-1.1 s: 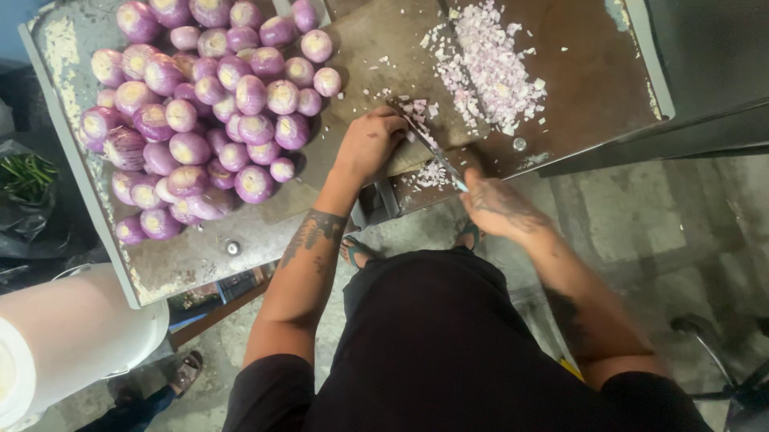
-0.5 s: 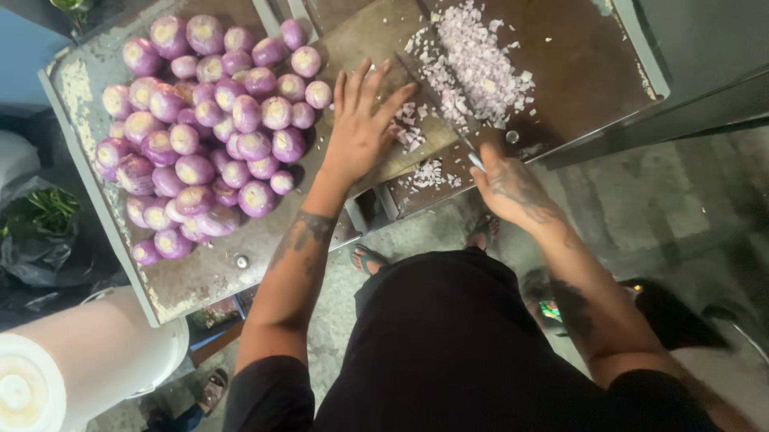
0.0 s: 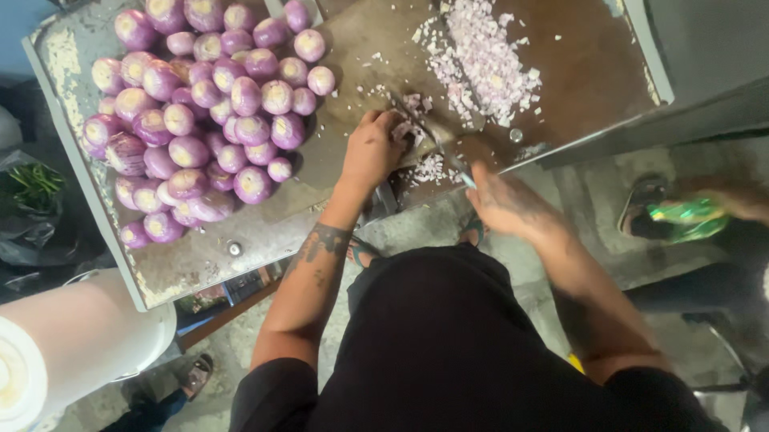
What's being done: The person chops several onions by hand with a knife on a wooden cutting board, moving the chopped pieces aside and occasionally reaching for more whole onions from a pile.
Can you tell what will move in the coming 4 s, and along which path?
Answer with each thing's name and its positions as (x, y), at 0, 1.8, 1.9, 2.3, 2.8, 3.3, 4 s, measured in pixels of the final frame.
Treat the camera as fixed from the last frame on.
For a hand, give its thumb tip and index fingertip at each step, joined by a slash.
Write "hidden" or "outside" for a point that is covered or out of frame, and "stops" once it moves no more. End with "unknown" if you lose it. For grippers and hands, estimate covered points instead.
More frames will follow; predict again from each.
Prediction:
knife with light blue handle: (435, 144) (436, 162) (474, 158) (519, 159) (466, 134) (440, 133) (429, 140)
partly chopped red onion piece: (404, 128) (423, 117) (449, 120) hidden hidden hidden hidden
peeled red onion: (246, 96) (246, 96) (246, 96) (246, 96) (193, 121) (299, 163) (311, 162)
left hand: (401, 141)/(398, 119) (409, 145)/(405, 147) (436, 139)/(435, 139) (390, 127)/(374, 99) (276, 94)/(243, 80) (401, 167)/(380, 122) (406, 153)/(394, 124)
right hand: (468, 189)/(477, 175) (466, 202)/(449, 192) (479, 191)/(481, 172) (518, 200)/(527, 204) (472, 167)/(480, 171) (465, 184)/(474, 177) (449, 177)/(459, 180)

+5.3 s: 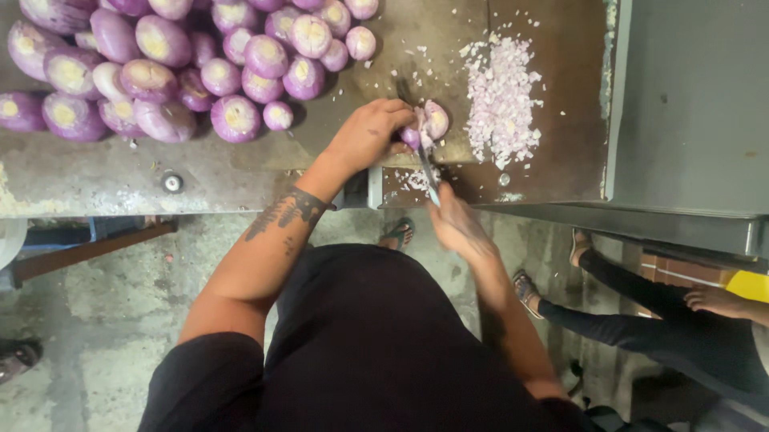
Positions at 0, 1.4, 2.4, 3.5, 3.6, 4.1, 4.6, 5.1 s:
knife with light blue handle: (424, 156) (428, 154) (467, 115) (402, 141) (408, 152) (396, 139) (406, 155) (396, 139)
peeled red onion: (412, 132) (409, 127) (425, 122) (400, 131) (403, 128) (395, 128) (396, 133) (392, 134)
left hand: (407, 151)/(414, 122) (398, 140)/(404, 125) (390, 139)/(429, 120) (395, 141)/(393, 129) (396, 139)/(392, 129) (392, 143)/(393, 129) (390, 144)/(388, 134) (386, 145)/(390, 136)
right hand: (427, 198)/(436, 193) (439, 193)/(447, 201) (468, 173)/(473, 174) (412, 197)/(422, 203) (427, 213)/(435, 209) (411, 191)/(418, 187) (428, 206)/(435, 197) (406, 191)/(417, 185)

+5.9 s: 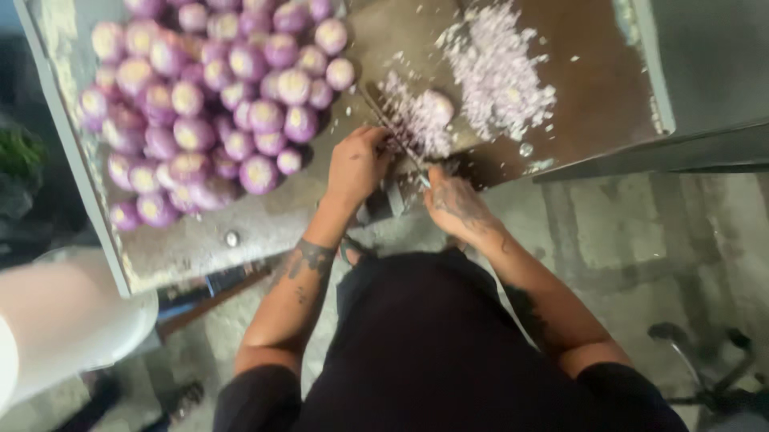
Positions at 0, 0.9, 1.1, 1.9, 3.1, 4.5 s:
knife with light blue handle: (399, 140) (488, 89) (462, 105) (432, 153) (434, 139) (459, 106)
peeled red onion: (394, 139) (395, 144) (404, 147) (405, 137) (407, 130) (417, 129)
left hand: (389, 153)/(391, 136) (384, 158)/(396, 125) (395, 162)/(404, 130) (405, 151)/(406, 122) (403, 142)/(406, 124) (403, 158)/(425, 132)
right hand: (429, 191)/(436, 185) (495, 144)/(505, 148) (470, 155)/(481, 150) (454, 202)/(465, 198) (461, 184)/(470, 178) (481, 165)/(492, 157)

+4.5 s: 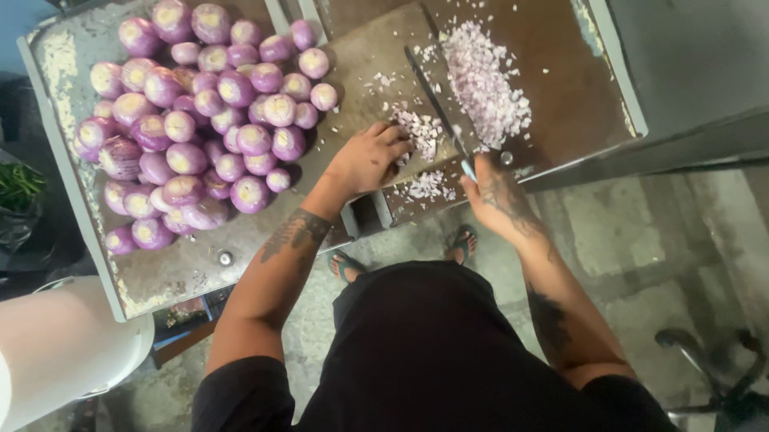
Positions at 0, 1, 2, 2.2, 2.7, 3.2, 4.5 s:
knife with light blue handle: (443, 120) (418, 150) (414, 145) (422, 168) (420, 149) (420, 168) (416, 164)
peeled red onion: (404, 143) (400, 147) (390, 147) (396, 150) (396, 151) stops
left hand: (392, 172)/(412, 146) (399, 156)/(395, 140) (390, 155)/(390, 142) (392, 157)/(392, 150) (391, 159)/(393, 150) (391, 157)/(392, 147) (387, 164)/(388, 157)
right hand: (467, 175)/(477, 167) (437, 191)/(447, 190) (438, 192)/(449, 187) (442, 218)/(451, 212) (450, 201)/(457, 197) (445, 216)/(453, 211) (445, 210)/(453, 205)

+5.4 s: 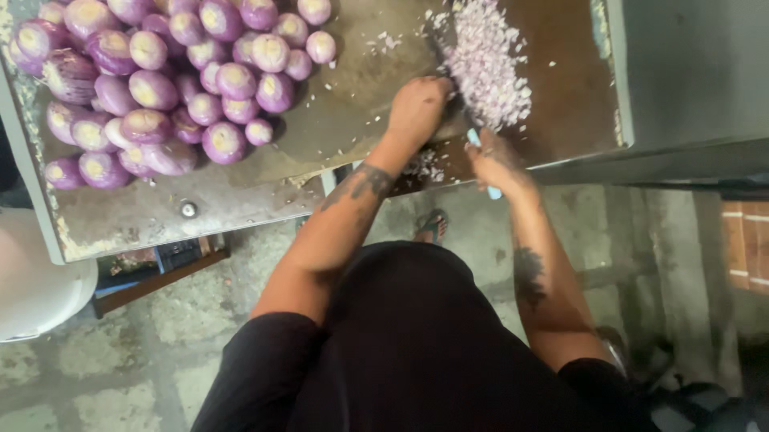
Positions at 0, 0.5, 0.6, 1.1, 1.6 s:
knife with light blue handle: (461, 110) (471, 103) (487, 127) (417, 139) (411, 110)
small peeled red onion: (258, 131) (258, 131) (258, 131) (241, 125) (313, 99)
left hand: (443, 95)/(445, 92) (433, 80)/(390, 58) (463, 72)/(435, 26) (280, 129)/(246, 111) (346, 125)/(346, 92)
right hand: (468, 146)/(477, 150) (478, 148)/(484, 146) (488, 141)/(495, 132) (437, 173)/(438, 167) (412, 176)/(416, 178)

